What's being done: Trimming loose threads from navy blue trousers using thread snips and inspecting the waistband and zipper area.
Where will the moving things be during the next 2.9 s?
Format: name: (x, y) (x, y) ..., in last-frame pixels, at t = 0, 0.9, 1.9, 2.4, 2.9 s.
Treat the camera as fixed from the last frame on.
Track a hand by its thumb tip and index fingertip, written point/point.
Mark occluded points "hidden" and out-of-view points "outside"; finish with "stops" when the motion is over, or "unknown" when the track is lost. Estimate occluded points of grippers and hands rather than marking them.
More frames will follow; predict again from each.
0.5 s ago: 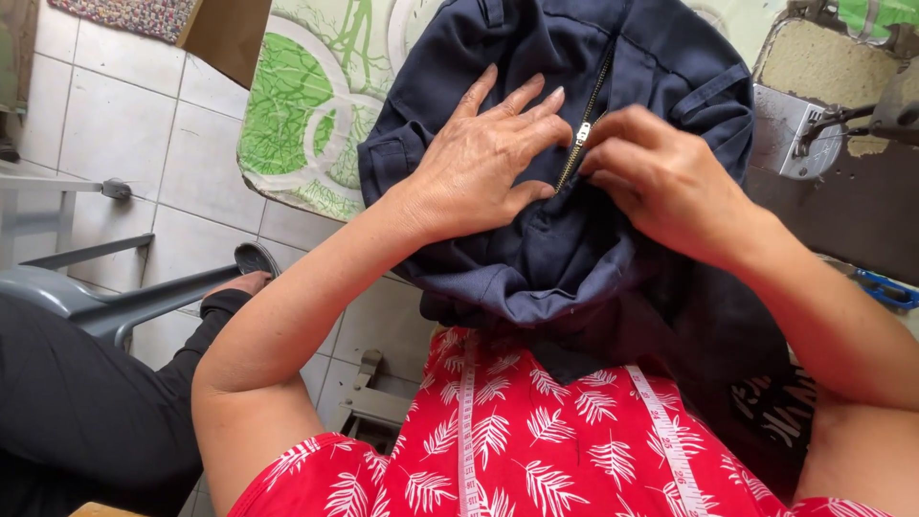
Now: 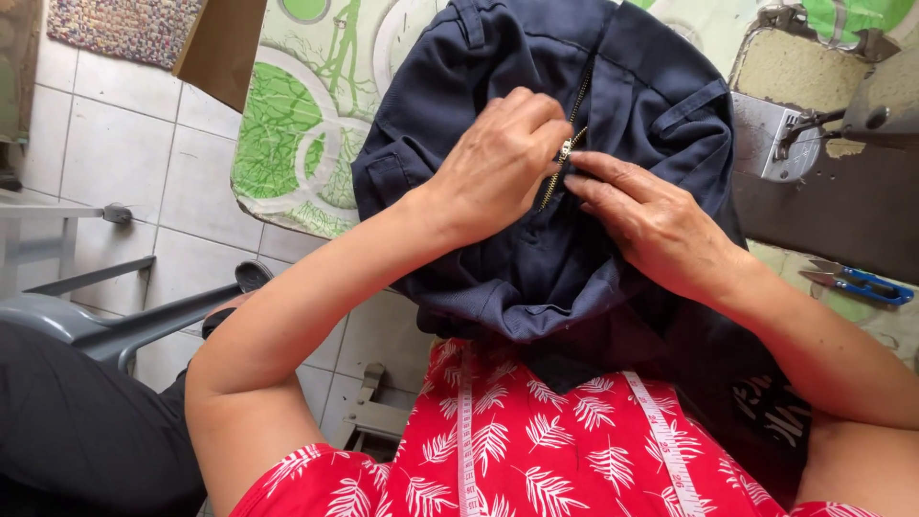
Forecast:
navy blue trousers: (546, 190) (565, 195) (569, 186) (578, 189) (571, 185)
left hand: (550, 164)/(550, 151) (577, 151)/(574, 156) (588, 87)/(572, 91) (591, 101)/(572, 119) (577, 96)/(569, 95)
right hand: (595, 203)/(569, 179) (573, 232)/(582, 172) (574, 240)/(538, 222) (575, 242)/(541, 219) (573, 230)/(553, 196)

